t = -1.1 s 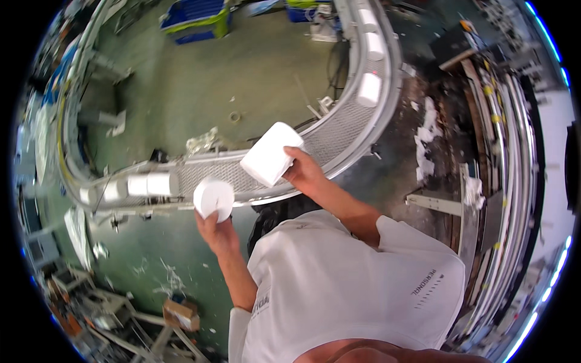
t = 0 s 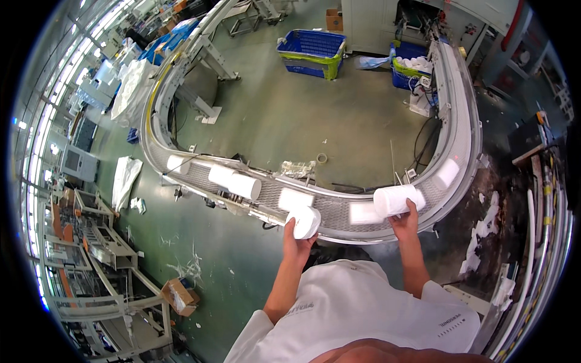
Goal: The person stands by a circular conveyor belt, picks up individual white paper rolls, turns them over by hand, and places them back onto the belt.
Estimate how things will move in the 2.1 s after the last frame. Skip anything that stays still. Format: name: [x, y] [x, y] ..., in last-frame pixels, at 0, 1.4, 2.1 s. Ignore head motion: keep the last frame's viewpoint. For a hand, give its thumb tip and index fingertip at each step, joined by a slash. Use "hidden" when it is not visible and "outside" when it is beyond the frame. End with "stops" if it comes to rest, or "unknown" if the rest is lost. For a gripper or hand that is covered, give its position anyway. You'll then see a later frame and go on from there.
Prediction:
white paper roll: [304, 222] [320, 226] [291, 239]
white paper roll: [398, 201] [368, 223] [249, 198]
left hand: [293, 220]/[300, 214] [314, 225]/[314, 216] [283, 238]/[289, 234]
right hand: [408, 201]/[403, 198] [383, 210]/[387, 200] [289, 243]/[288, 231]

